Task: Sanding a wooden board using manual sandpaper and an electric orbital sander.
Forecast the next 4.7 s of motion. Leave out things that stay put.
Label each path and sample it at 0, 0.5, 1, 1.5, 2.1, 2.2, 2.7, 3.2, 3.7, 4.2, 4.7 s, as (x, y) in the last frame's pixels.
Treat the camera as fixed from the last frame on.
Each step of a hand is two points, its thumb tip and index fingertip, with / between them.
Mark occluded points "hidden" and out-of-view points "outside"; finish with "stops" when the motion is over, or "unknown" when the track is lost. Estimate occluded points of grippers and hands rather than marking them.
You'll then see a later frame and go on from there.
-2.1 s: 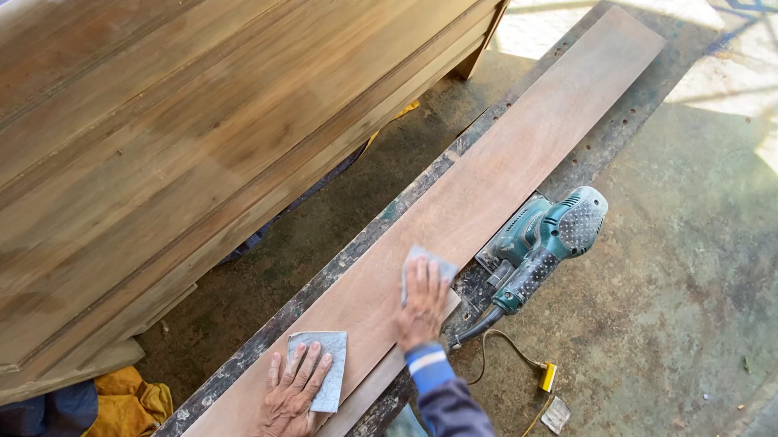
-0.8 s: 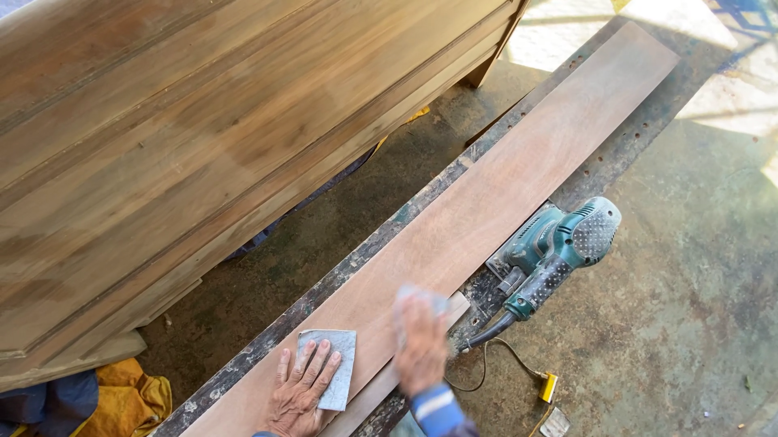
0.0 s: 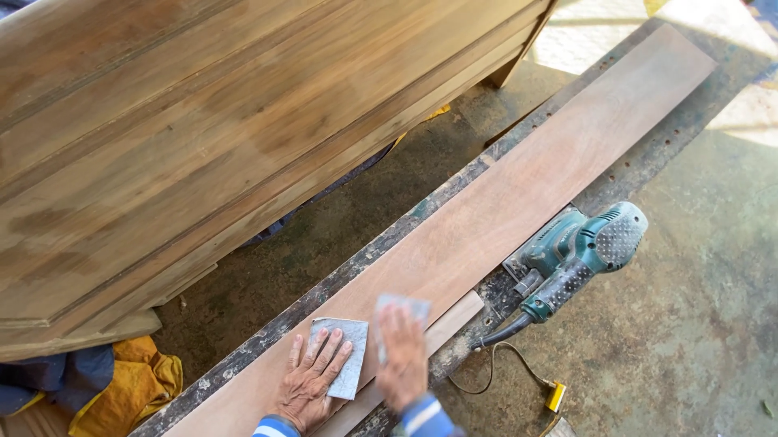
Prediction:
folded grey-blue sandpaper: (338, 356) (321, 355) outside outside outside outside outside outside outside outside outside
folded grey-blue sandpaper: (401, 320) (374, 354) (354, 347) (390, 304) (403, 306) (345, 366) (368, 353) (356, 356) (352, 363) (352, 359) (365, 347)
left hand: (353, 388)/(349, 344) (328, 377)/(329, 341) outside outside outside outside outside outside outside outside outside
right hand: (391, 340)/(381, 310) (382, 372)/(357, 332) (349, 379)/(330, 343) (362, 314)/(369, 291) (382, 324)/(381, 293) (331, 387)/(325, 359) (355, 366)/(357, 338) (371, 369)/(343, 342) (353, 383)/(331, 360) (371, 375)/(335, 347) (373, 362)/(340, 344)

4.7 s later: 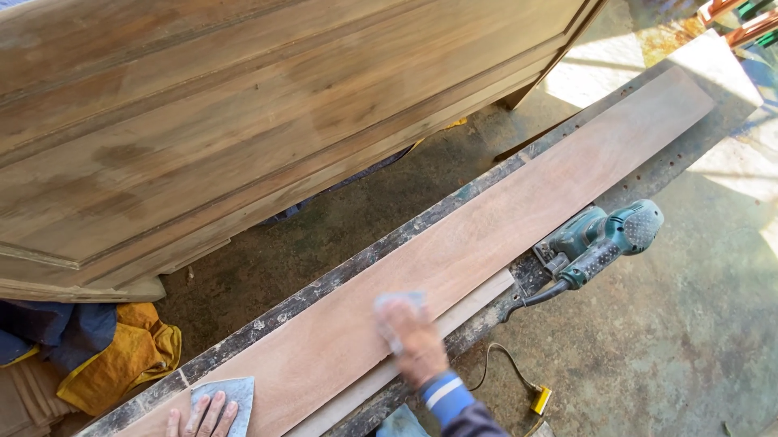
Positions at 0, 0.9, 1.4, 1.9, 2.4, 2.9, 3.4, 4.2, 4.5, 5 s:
folded grey-blue sandpaper: (224, 405) (221, 425) (222, 423) outside outside outside outside outside outside outside
folded grey-blue sandpaper: (400, 316) (357, 334) (340, 318) (422, 295) (348, 311) (271, 387) (219, 434) (375, 364) (289, 432) (282, 431)
left hand: (234, 432)/(231, 403) outside/(228, 413) outside/(230, 409) outside outside outside outside outside outside outside
right hand: (405, 331)/(378, 309) (356, 359)/(336, 325) (311, 349)/(319, 309) (394, 300)/(413, 275) (328, 335)/(337, 299) (279, 406)/(244, 387) outside/(195, 433) (350, 383)/(351, 357) outside/(262, 431) outside/(255, 427)

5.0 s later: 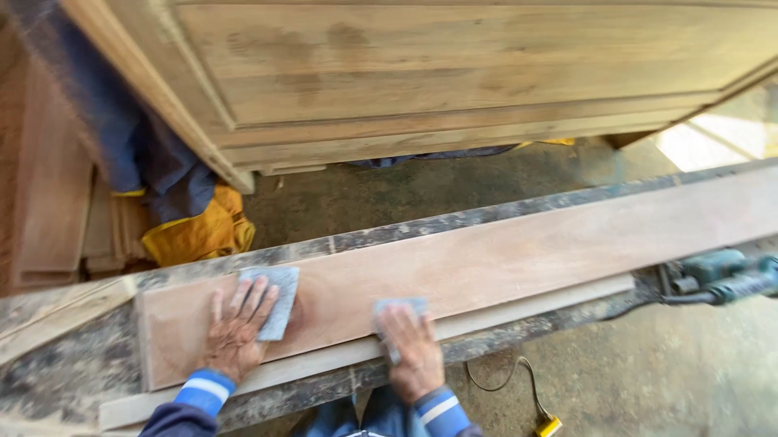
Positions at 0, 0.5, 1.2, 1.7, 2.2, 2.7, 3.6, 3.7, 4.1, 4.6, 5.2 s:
teal electric orbital sander: (723, 276) (723, 276) (723, 276) (723, 276) (723, 276) (723, 276) (723, 276) (704, 282) (700, 311) (706, 299) (594, 246)
folded grey-blue sandpaper: (267, 301) (350, 287) (554, 268) (487, 277) (491, 277) (564, 246) (524, 253) (521, 256) (462, 267) (422, 275) (418, 291)
folded grey-blue sandpaper: (400, 323) (474, 287) (633, 246) (602, 246) (572, 260) (617, 236) hidden hidden hidden hidden hidden
left hand: (266, 331)/(274, 289) (349, 316)/(357, 277) (538, 277)/(562, 257) (483, 295)/(497, 267) (488, 298)/(500, 267) (551, 272)/(569, 241) (526, 256)/(520, 252) (522, 259)/(517, 255) (463, 272)/(452, 259) (424, 283)/(419, 273) (420, 304)/(436, 295)
right hand: (397, 340)/(380, 310) (454, 300)/(459, 272) (608, 245)/(625, 232) (574, 260)/(589, 233) (557, 272)/(555, 244) (590, 244)/(605, 226) (738, 296)/(707, 292) (746, 271)/(715, 269) (714, 320)/(700, 325) (736, 340)/(739, 342) (655, 271)/(649, 253)

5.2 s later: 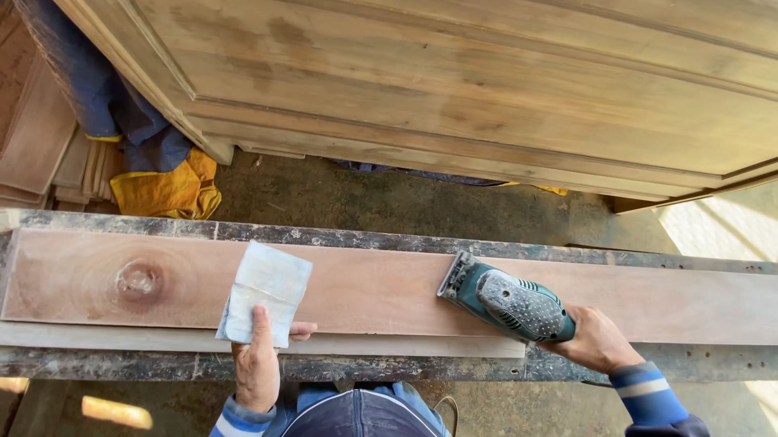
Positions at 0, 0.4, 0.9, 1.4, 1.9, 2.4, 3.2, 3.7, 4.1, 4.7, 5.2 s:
teal electric orbital sander: (508, 300) (497, 303) (465, 305) (397, 344) (322, 339) (215, 337) (10, 340) outside outside outside (252, 352)
folded grey-blue sandpaper: (265, 294) (415, 222) (517, 269) (451, 313) (386, 292) (281, 278) (105, 264) outside outside (81, 266) (307, 287)
left hand: (255, 307)/(289, 303) (397, 253)/(416, 237) (500, 288)/(515, 251) (429, 333)/(439, 287) (364, 320)/(368, 271) (269, 308)/(260, 261) (105, 296)/(72, 248) outside outside (76, 291)/(54, 251) (293, 307)/(281, 267)
right hand: (534, 342)/(542, 323) (532, 341)/(538, 323) (504, 340)/(515, 327) (468, 377)/(475, 361) (413, 355)/(430, 342) (333, 343)/(341, 326) (168, 339)/(179, 312) (54, 330)/(74, 303) (4, 326)/(35, 295) (147, 348)/(161, 319) (350, 353)/(367, 334)

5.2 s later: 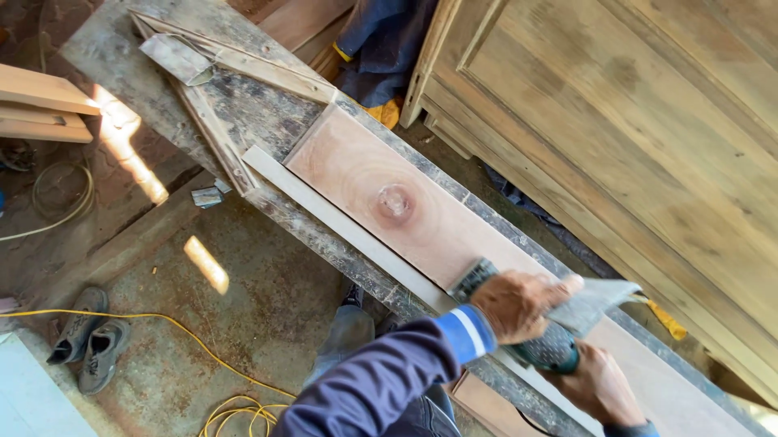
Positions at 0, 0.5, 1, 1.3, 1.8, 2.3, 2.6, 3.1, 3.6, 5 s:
teal electric orbital sander: (530, 331) (561, 359) (474, 284) (401, 219) (301, 152) (359, 173) (348, 150) (307, 133) (367, 116) (476, 229)
folded grey-blue sandpaper: (591, 303) (631, 338) (520, 241) (434, 161) (321, 87) (390, 113) (381, 84) (328, 64) (407, 43) (525, 164)
left hand: (548, 307)/(578, 274) (587, 345)/(615, 312) (486, 258)/(506, 217) (405, 183)/(419, 138) (299, 108)/(303, 62) (364, 132)/(377, 87) (353, 108)/(364, 62) (307, 89)/(311, 40) (380, 66)/(390, 25) (491, 186)/(504, 149)
right hand: (537, 366)/(556, 358) (569, 390)/(578, 358) (487, 320)/(502, 306) (416, 255)/(429, 244) (320, 189)/(336, 175) (372, 209)/(385, 197) (360, 184)/(374, 174) (325, 169)/(342, 158) (371, 147)/(387, 132) (491, 267)/(508, 259)

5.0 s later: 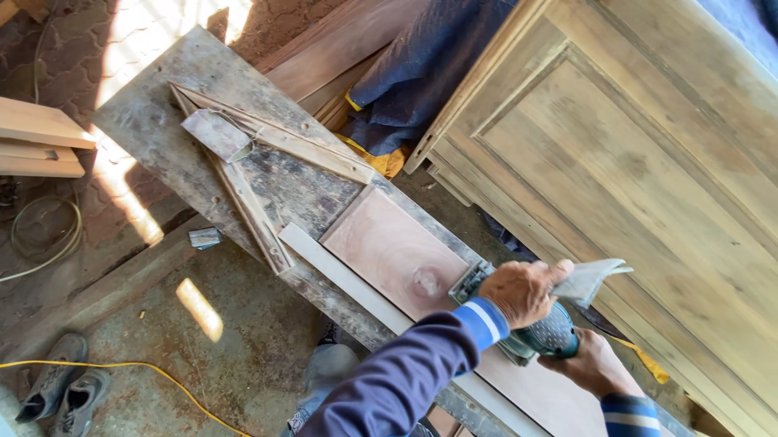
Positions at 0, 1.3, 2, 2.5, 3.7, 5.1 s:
teal electric orbital sander: (529, 325) (466, 254) (409, 208) (472, 285) (383, 214) (478, 359)
folded grey-blue sandpaper: (588, 278) (501, 194) (435, 138) (509, 227) (408, 143) (516, 309)
left hand: (551, 292)/(568, 261) (470, 214)/(479, 178) (408, 162)/(415, 127) (480, 247)/(488, 214) (385, 165)/(392, 133) (484, 327)/(496, 293)
right hand: (540, 360)/(553, 351) (480, 287)/(486, 271) (424, 241)/(433, 225) (489, 321)/(495, 305) (395, 246)/(409, 230) (488, 390)/(501, 372)

